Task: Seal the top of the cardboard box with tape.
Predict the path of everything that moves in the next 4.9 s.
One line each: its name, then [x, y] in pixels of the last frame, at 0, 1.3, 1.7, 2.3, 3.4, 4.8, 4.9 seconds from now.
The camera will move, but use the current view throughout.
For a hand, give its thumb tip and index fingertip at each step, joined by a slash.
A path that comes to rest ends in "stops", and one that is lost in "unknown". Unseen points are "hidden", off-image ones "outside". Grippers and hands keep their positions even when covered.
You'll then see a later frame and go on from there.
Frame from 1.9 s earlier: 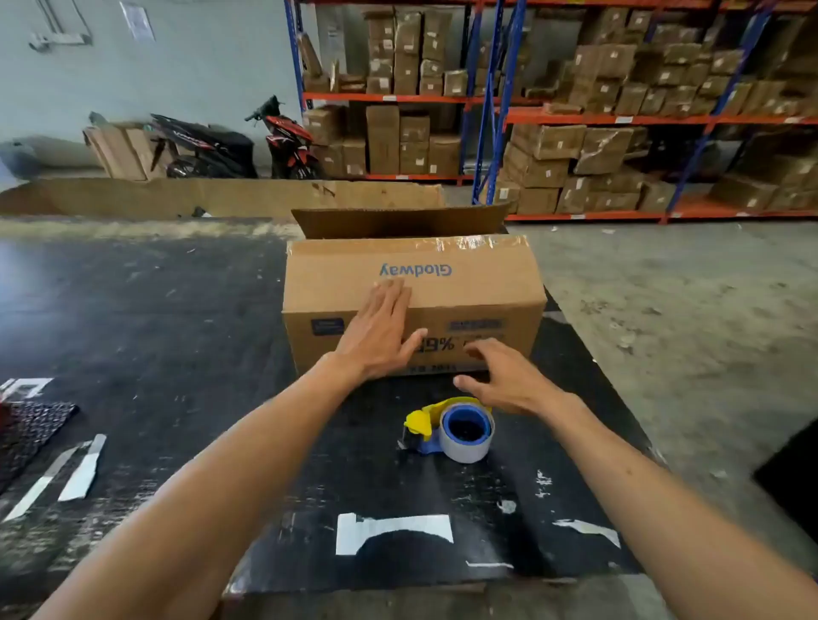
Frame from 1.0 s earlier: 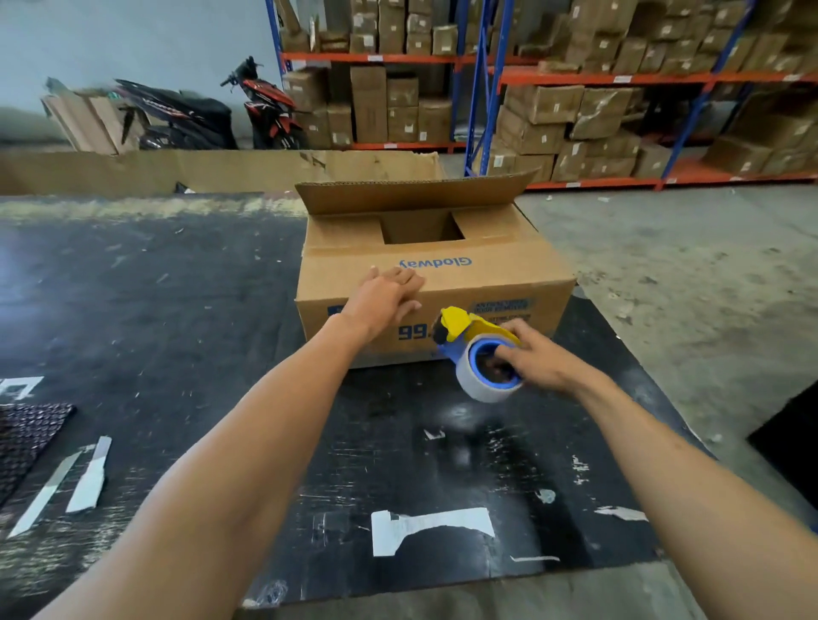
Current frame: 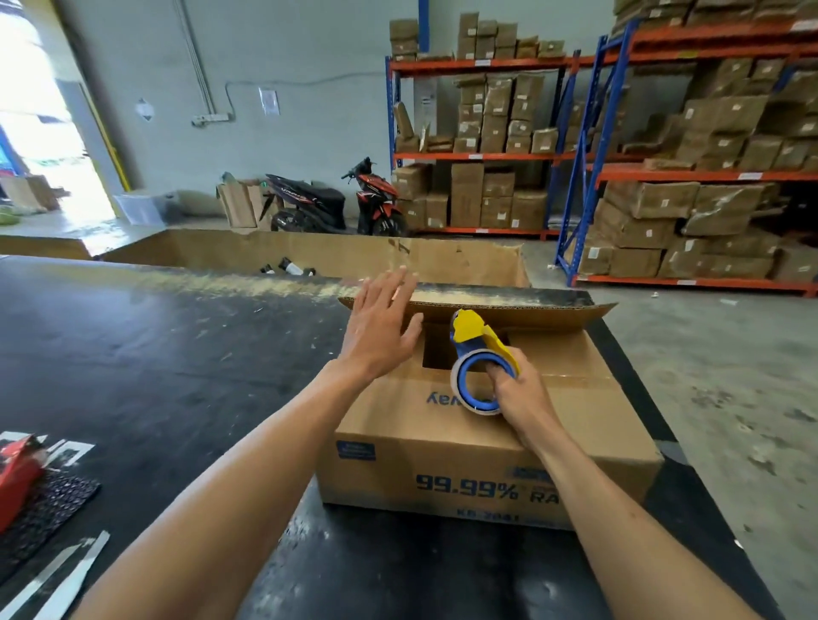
brown Glodway cardboard box: [483, 419] [468, 394] [450, 392] stops
yellow and blue tape dispenser: [479, 362] [431, 330] [418, 332] [405, 334] [412, 330] [411, 340] [411, 341]
left hand: [418, 314]/[412, 276] [374, 319]/[394, 329] [381, 302]/[385, 317] [370, 324]/[379, 323] [311, 336]/[313, 324] [360, 359]/[352, 337] [361, 360]/[354, 344]
right hand: [488, 360]/[483, 352] [446, 339]/[435, 303] [433, 339]/[420, 305] [410, 330]/[406, 306] [414, 321]/[407, 305] [400, 336]/[394, 319] [400, 336]/[395, 320]

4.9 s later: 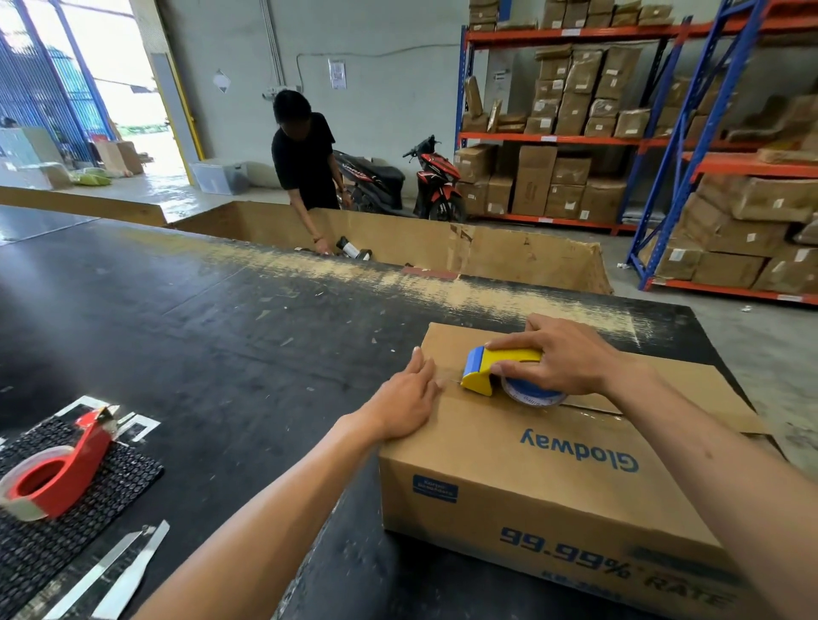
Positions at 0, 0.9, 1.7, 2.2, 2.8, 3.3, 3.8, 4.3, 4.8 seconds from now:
brown Glodway cardboard box: [575, 467] [575, 467] [575, 467] [575, 467] [575, 467] [575, 467] [575, 467] [539, 462] [476, 449]
yellow and blue tape dispenser: [514, 373] [594, 388] [599, 388] [679, 408] [663, 409] [642, 410] [738, 434] [723, 434] [653, 423]
left hand: [441, 380]/[431, 356] [455, 390]/[444, 359] [560, 423]/[531, 361] [553, 425]/[528, 364] [620, 453]/[575, 378] [587, 452]/[554, 379] [579, 453]/[554, 380] [638, 476]/[608, 399] [611, 467]/[569, 388]
right hand: [497, 363]/[485, 337] [582, 377]/[560, 352] [577, 378]/[560, 357] [648, 400]/[628, 382] [632, 399]/[614, 378] [614, 399]/[595, 375] [710, 423]/[684, 396] [690, 421]/[666, 395] [626, 410]/[605, 382]

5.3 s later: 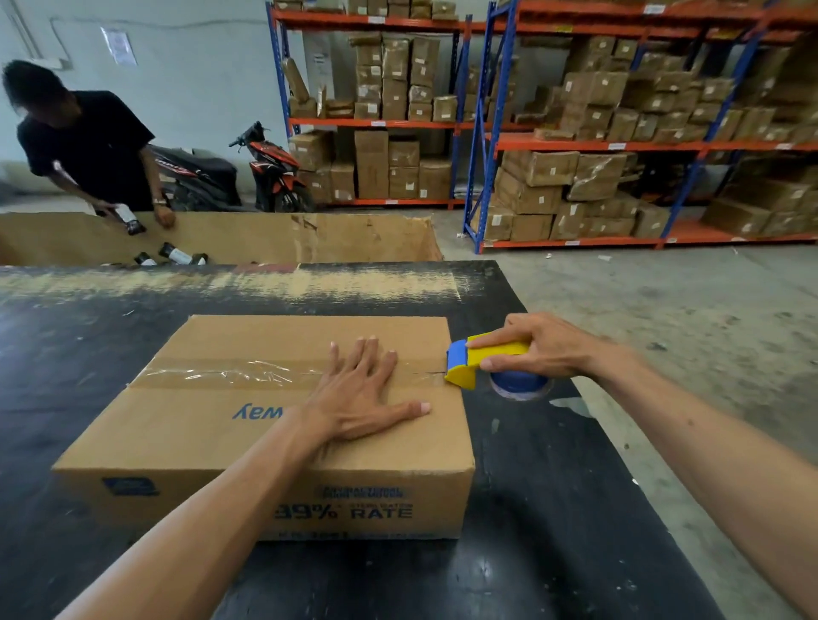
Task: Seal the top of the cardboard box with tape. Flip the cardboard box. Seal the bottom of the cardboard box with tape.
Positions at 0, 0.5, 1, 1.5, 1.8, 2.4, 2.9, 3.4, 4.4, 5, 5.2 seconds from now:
brown Glodway cardboard box: [291, 424] [291, 424] [291, 424] [291, 424] [290, 425] [354, 406] [367, 410] [361, 412] [304, 482] stops
yellow and blue tape dispenser: [496, 364] [503, 369] [515, 374] [512, 379] [535, 363] [574, 394] [504, 438] [485, 451] [477, 445] [402, 422] [374, 442]
left hand: [426, 402]/[394, 345] [476, 412]/[438, 349] [477, 411]/[439, 348] [477, 412]/[468, 359] [482, 398]/[456, 351] [431, 443]/[445, 379] [402, 457]/[421, 405] [433, 465]/[426, 387] [330, 398]/[371, 402] [319, 410]/[332, 380] [307, 424]/[310, 387]
right hand: [482, 360]/[468, 339] [496, 366]/[479, 343] [506, 375]/[487, 354] [505, 395]/[485, 372] [520, 374]/[510, 348] [567, 390]/[553, 352] [499, 441]/[483, 392] [478, 449]/[466, 403] [479, 479]/[476, 393] [396, 465]/[391, 385] [373, 481]/[352, 406]

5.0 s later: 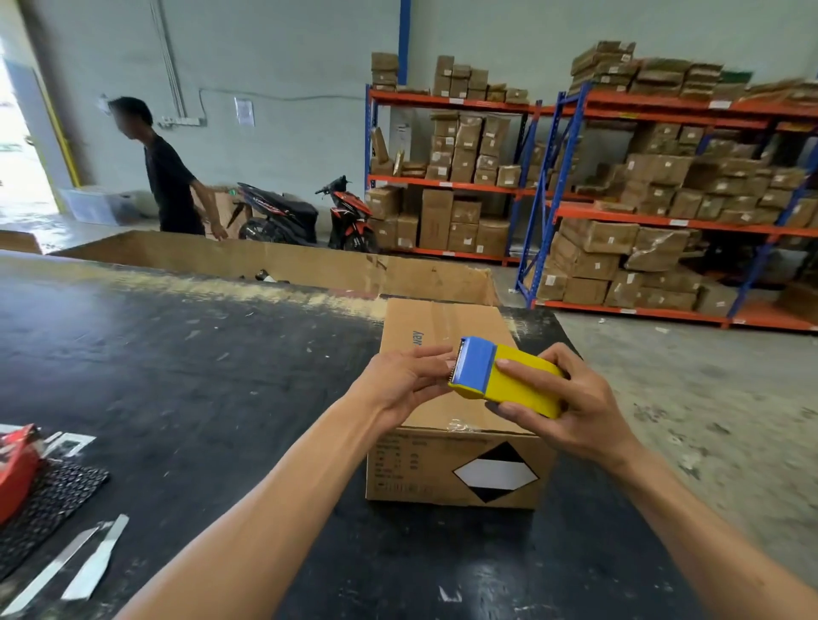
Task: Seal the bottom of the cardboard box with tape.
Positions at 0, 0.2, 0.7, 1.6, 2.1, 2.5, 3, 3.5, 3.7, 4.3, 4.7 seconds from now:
brown Glodway cardboard box: [454, 409] [454, 409] [454, 409] [454, 409] [454, 409] [454, 409] [454, 409] [454, 409] [454, 409] [475, 396] [480, 398]
yellow and blue tape dispenser: [509, 377] [489, 387] [492, 415] [460, 420] [458, 419] [461, 419] [516, 427] [514, 428] [515, 426] [574, 429] [576, 423]
left hand: [453, 366]/[456, 352] [435, 380]/[434, 360] [392, 409]/[380, 380] [364, 418]/[345, 376] [408, 429]/[409, 394] [409, 429]/[403, 405] [410, 432]/[408, 398] [460, 432]/[464, 394] [462, 434]/[462, 398] [459, 431]/[464, 396] [516, 430]/[508, 387]
right hand: [503, 404]/[503, 353] [487, 412]/[477, 363] [490, 434]/[471, 400] [453, 443]/[439, 412] [452, 446]/[436, 410] [455, 445]/[440, 410] [510, 451]/[495, 422] [510, 453]/[497, 420] [512, 453]/[499, 423] [582, 450]/[552, 420] [594, 445]/[556, 410]

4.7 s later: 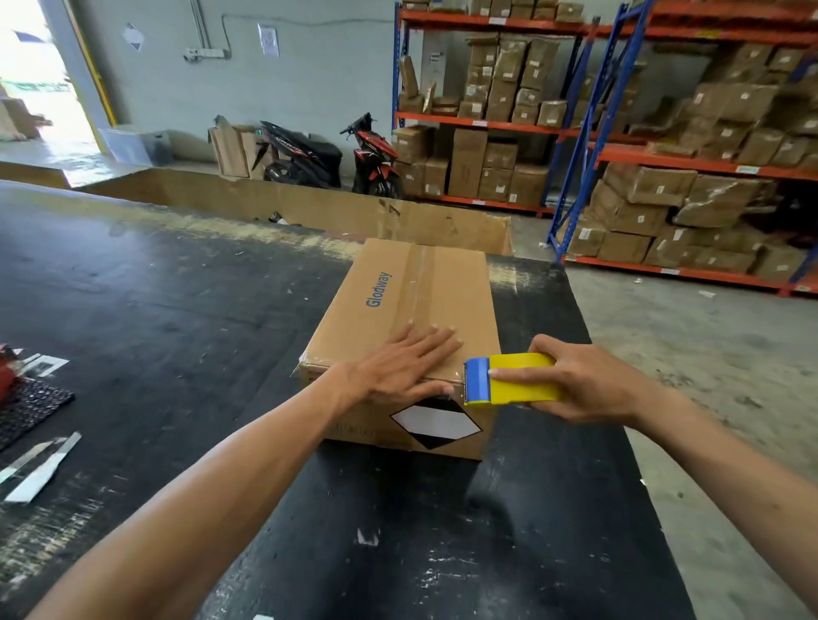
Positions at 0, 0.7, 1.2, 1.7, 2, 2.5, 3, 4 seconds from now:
brown Glodway cardboard box: [406, 345] [408, 341] [408, 341] [408, 341] [408, 341] [408, 341] [408, 341] [385, 350]
yellow and blue tape dispenser: [513, 380] [553, 385] [552, 386] [559, 385] [589, 385] [533, 421] [591, 390] [526, 324]
left hand: [451, 382]/[457, 337] [445, 384]/[458, 344] [492, 395]/[492, 341] [490, 391]/[495, 346] [488, 390]/[492, 346] [495, 391]/[493, 349] [505, 373]/[497, 340] [363, 390]/[377, 339]
right hand: [529, 404]/[493, 363] [562, 413]/[534, 369] [558, 409]/[534, 373] [563, 413]/[539, 370] [597, 416]/[572, 371] [551, 460]/[526, 424] [600, 435]/[580, 399] [512, 343]/[515, 304]

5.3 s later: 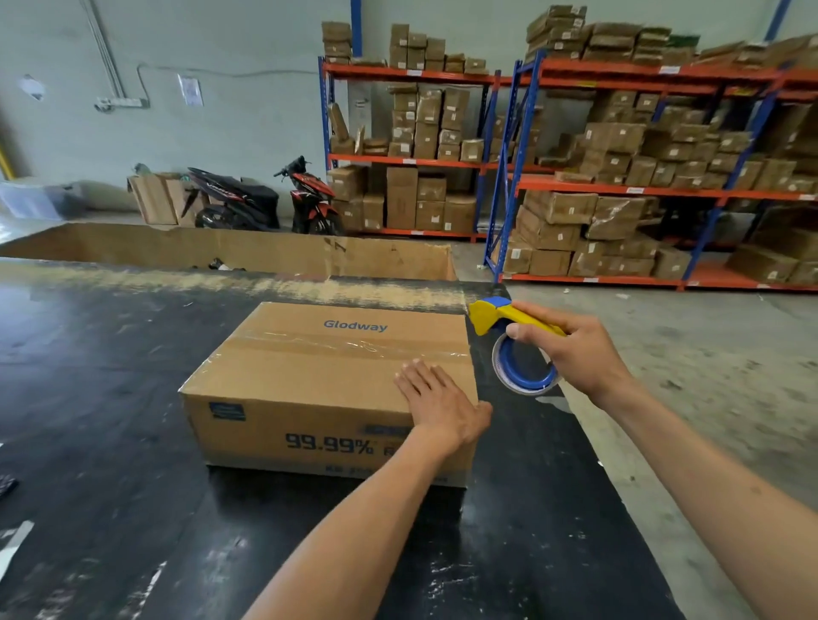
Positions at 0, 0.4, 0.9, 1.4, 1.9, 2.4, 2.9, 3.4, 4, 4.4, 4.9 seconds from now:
brown Glodway cardboard box: [339, 390] [370, 389] [381, 386] [409, 384] [405, 384] [400, 391] stops
yellow and blue tape dispenser: [518, 345] [526, 369] [513, 368] [500, 379] [490, 382] [468, 391] [408, 422] [403, 413] [428, 380] [422, 379] [437, 399]
left hand: [492, 399]/[430, 363] [436, 440]/[430, 383] [455, 389]/[435, 363] [436, 418]/[434, 379] [414, 423]/[427, 386] [370, 339]/[392, 360] [344, 368]/[362, 382] [342, 412]/[357, 372] [364, 352]/[377, 374] [367, 370]/[376, 361] [305, 397]/[307, 383]
right hand: [511, 329]/[512, 304] [516, 356]/[516, 331] [502, 353]/[499, 328] [492, 368]/[489, 341] [480, 373]/[479, 344] [462, 408]/[458, 364] [409, 449]/[396, 398] [404, 445]/[392, 388] [429, 410]/[418, 359] [422, 407]/[413, 355] [439, 426]/[417, 382]

